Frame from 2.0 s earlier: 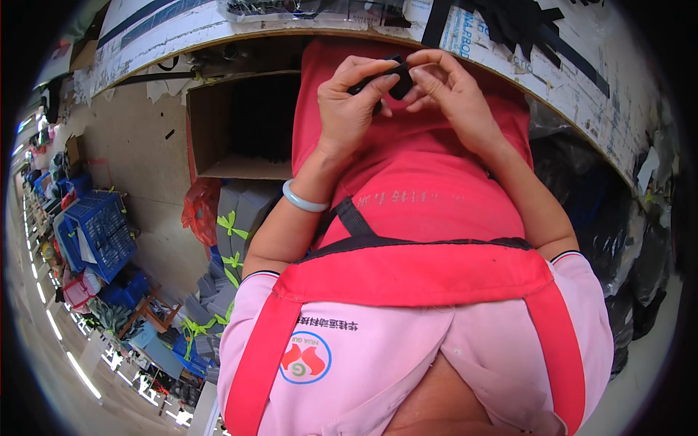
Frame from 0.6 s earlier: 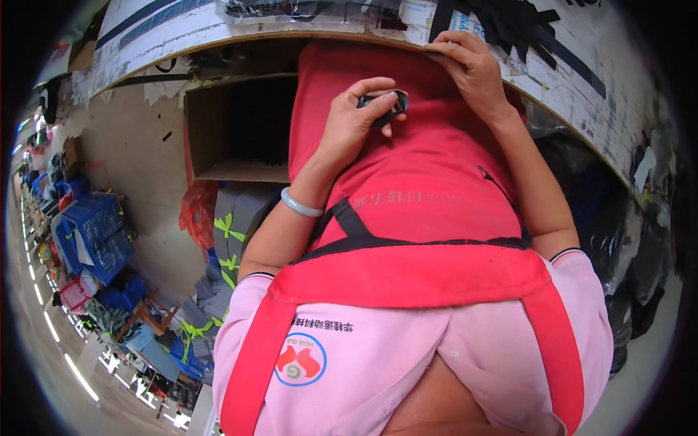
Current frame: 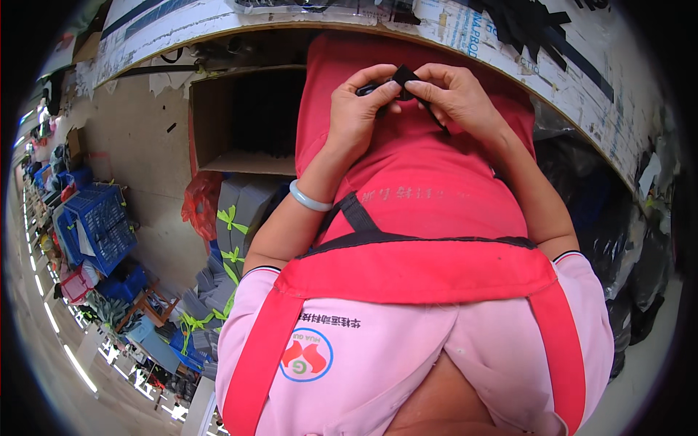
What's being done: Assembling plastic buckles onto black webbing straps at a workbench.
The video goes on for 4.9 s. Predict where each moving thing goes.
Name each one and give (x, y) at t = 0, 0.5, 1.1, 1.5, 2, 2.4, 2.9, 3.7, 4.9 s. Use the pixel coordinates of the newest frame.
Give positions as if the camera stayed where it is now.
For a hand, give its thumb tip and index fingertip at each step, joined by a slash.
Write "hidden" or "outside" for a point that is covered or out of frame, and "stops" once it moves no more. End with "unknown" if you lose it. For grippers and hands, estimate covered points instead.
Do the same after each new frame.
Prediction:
black webbing strap: (419, 94) (423, 91) (414, 89) (420, 115) (410, 85) (413, 91) (402, 95) (271, 91) hidden
black plastic buckle: (397, 85) (385, 71) (394, 72) (396, 73) (393, 66) (396, 68) (404, 84) (257, 105) hidden
left hand: (395, 85)/(393, 72) (394, 77)/(392, 71) (397, 88)/(395, 78) (395, 88)/(391, 75) (388, 66)/(398, 67) (395, 73)/(396, 68) (398, 92)/(400, 82) (241, 108)/(243, 97) (382, 74)/(392, 76)
right hand: (410, 85)/(408, 91) (421, 70)/(420, 79) (411, 71)/(408, 75) (407, 75)/(405, 59) (421, 70)/(417, 63) (416, 81)/(422, 87) (416, 77)/(409, 84) (431, 75)/(430, 69) (441, 11)/(438, 6)

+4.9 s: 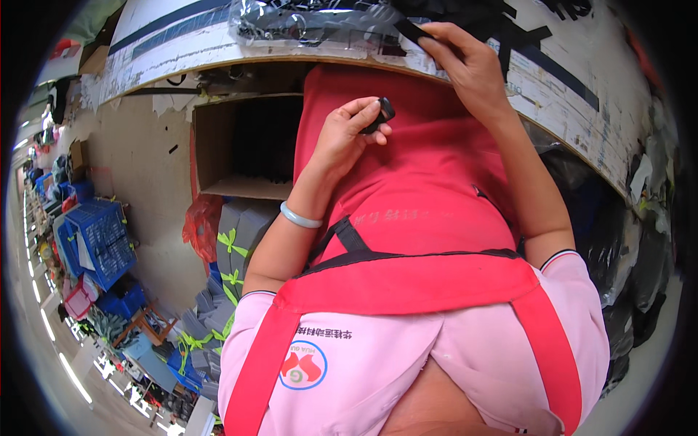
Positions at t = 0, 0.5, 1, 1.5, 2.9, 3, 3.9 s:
black webbing strap: (412, 32) (418, 131) (405, 124) (394, 116) (296, 138) hidden hidden
black plastic buckle: (385, 108) (381, 114) (376, 106) (381, 96) (276, 132) hidden hidden
black webbing strap: hidden (469, 64) (469, 64) (469, 64) (469, 64) (453, 67) (403, 142)
black plastic buckle: (369, 126) (370, 134) (370, 131) (365, 128) (272, 161) (246, 165) (365, 110)
left hand: (374, 104)/(384, 105) (371, 104)/(388, 105) (369, 104)/(382, 106) (379, 104)/(382, 97) (259, 139)/(268, 128) (232, 150)/(237, 142) (369, 119)/(368, 116)
right hand: (427, 43)/(424, 38) (404, 111)/(404, 124) (395, 107)/(388, 105) (403, 120)/(411, 128) (434, 89)/(444, 68) (451, 82)/(455, 63) (381, 114)/(381, 119)

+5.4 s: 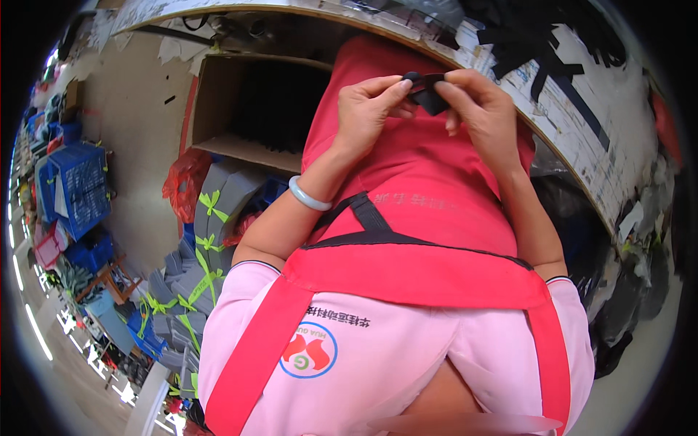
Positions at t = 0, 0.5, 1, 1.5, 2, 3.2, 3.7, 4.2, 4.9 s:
black webbing strap: (430, 96) (425, 99) (427, 117) (355, 105) hidden hidden hidden hidden hidden
black plastic buckle: (411, 80) (424, 89) (427, 110) (343, 125) hidden hidden hidden hidden hidden
handful of black plastic buckles: hidden hidden hidden hidden hidden (423, 65) (404, 103) (406, 114) (399, 81)
black plastic buckle: hidden hidden hidden hidden hidden hidden (450, 76) (433, 88) (430, 76)
left hand: (409, 83)/(415, 82) (416, 101)/(420, 88) (415, 118)/(422, 107) (331, 126)/(338, 113) outside (449, 52)/(463, 55) (423, 79)/(438, 72) (431, 92)/(435, 91) (431, 82)/(428, 83)
right hand: (443, 86)/(440, 83) (437, 90)/(431, 88) (436, 96)/(431, 99) (402, 101)/(400, 90) (392, 125)/(388, 126) (467, 49)/(451, 49) (462, 69)/(449, 69) (485, 83)/(483, 75) (451, 83)/(447, 92)

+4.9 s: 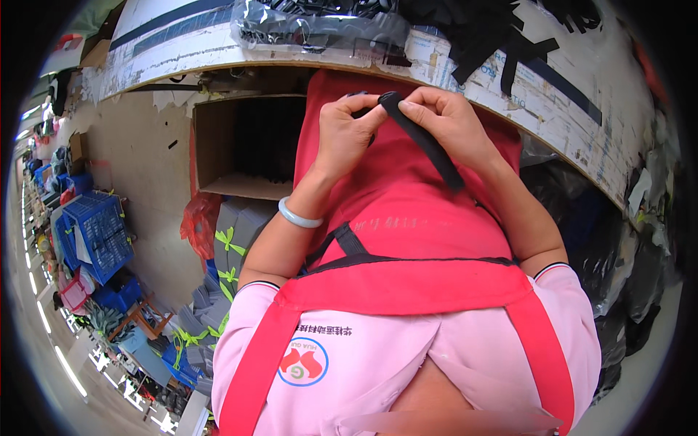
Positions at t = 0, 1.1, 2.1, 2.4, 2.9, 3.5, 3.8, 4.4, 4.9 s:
handful of black plastic buckles: (359, 113) (367, 113) (374, 139) (366, 121) (359, 119) (359, 130) (362, 134) (360, 145) (355, 174)
black plastic buckle: (387, 100) (396, 104) (394, 100) (396, 99) (394, 102) (402, 137) (405, 144) (400, 155) (295, 131)
black webbing strap: (428, 143) (424, 131) (398, 104) (404, 118) (398, 118) (402, 130) (402, 131) (400, 140) (298, 124)
left hand: (389, 106)/(388, 107) (392, 118)/(388, 105) (383, 105)/(391, 105) (389, 104)/(392, 99) (390, 114)/(385, 102) (391, 141)/(393, 132) (393, 150)/(396, 139) (391, 158)/(392, 148) (366, 159)/(366, 127)
right hand: (404, 105)/(405, 114) (414, 99)/(407, 106) (404, 115)/(402, 106) (412, 111)/(412, 113) (404, 107)/(405, 110) (410, 119)/(407, 127) (412, 107)/(404, 112) (406, 122)/(406, 114) (334, 108)/(328, 104)

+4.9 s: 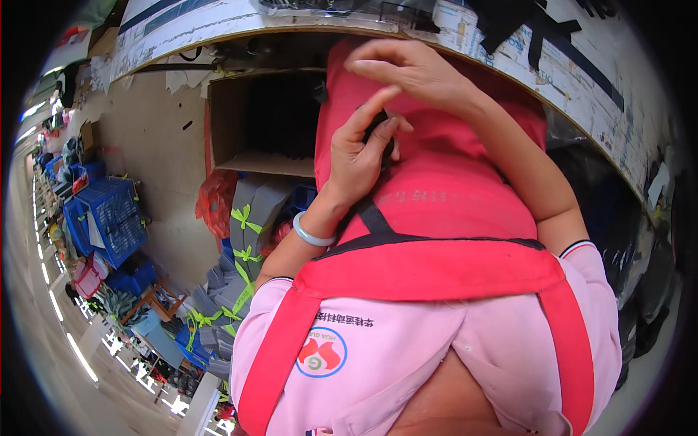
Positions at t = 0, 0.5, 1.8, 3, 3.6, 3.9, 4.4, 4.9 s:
handful of black plastic buckles: (384, 140) (391, 133) (398, 101) (398, 105) (394, 103) (394, 110) (328, 125) (333, 105)
black plastic buckle: hidden (395, 99) (415, 67) (417, 66) (428, 79) (436, 97) (373, 114) hidden
black webbing strap: hidden hidden (439, 42) (429, 80) (431, 94) (433, 100) (383, 99) hidden
left hand: (395, 124)/(396, 91) (398, 106)/(401, 101) (407, 68)/(415, 77) (411, 69)/(417, 71) (420, 86)/(422, 72) (425, 105)/(431, 91) (358, 117)/(366, 106) (330, 93)/(331, 77)
right hand: (362, 70)/(354, 68) (412, 102)/(412, 100) (454, 45)/(456, 42) (441, 80)/(440, 70) (447, 62)/(440, 76) (445, 75)/(440, 79) (425, 85)/(424, 80) (507, 25)/(518, 21)

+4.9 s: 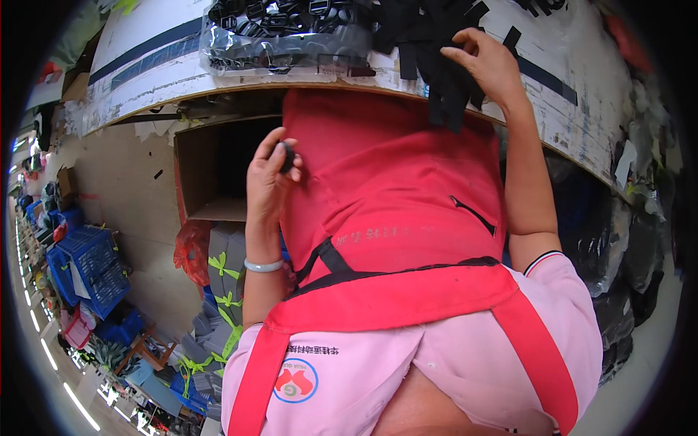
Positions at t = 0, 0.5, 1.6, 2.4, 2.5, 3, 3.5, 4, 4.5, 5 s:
handful of black plastic buckles: (286, 158) (337, 135) (333, 160) (333, 161) (334, 161) (337, 162) (336, 155) (329, 150) (325, 163) hidden
black plastic buckle: hidden (350, 121) (341, 133) (340, 129) (341, 128) (342, 134) (342, 116) (345, 123) (360, 142) (381, 161)
black webbing strap: hidden hidden (378, 152) (374, 148) (376, 148) (371, 163) (358, 121) (360, 141) (363, 155) (373, 142)
left hand: (282, 148)/(282, 131) (340, 128)/(341, 109) (330, 131)/(342, 130) (331, 131)/(347, 131) (332, 130)/(348, 130) (337, 136)/(348, 139) (339, 123)/(350, 125) (345, 129)/(349, 123) (354, 145)/(355, 135) (366, 168)/(373, 157)
right hand: (445, 51)/(457, 43) (413, 46)/(436, 41) (357, 131)/(357, 138) (359, 125)/(357, 128) (357, 127)/(357, 129) (353, 137)/(348, 134) (373, 124)/(372, 121) (364, 143)/(382, 148) (365, 132)/(364, 138) (379, 123)/(374, 127)

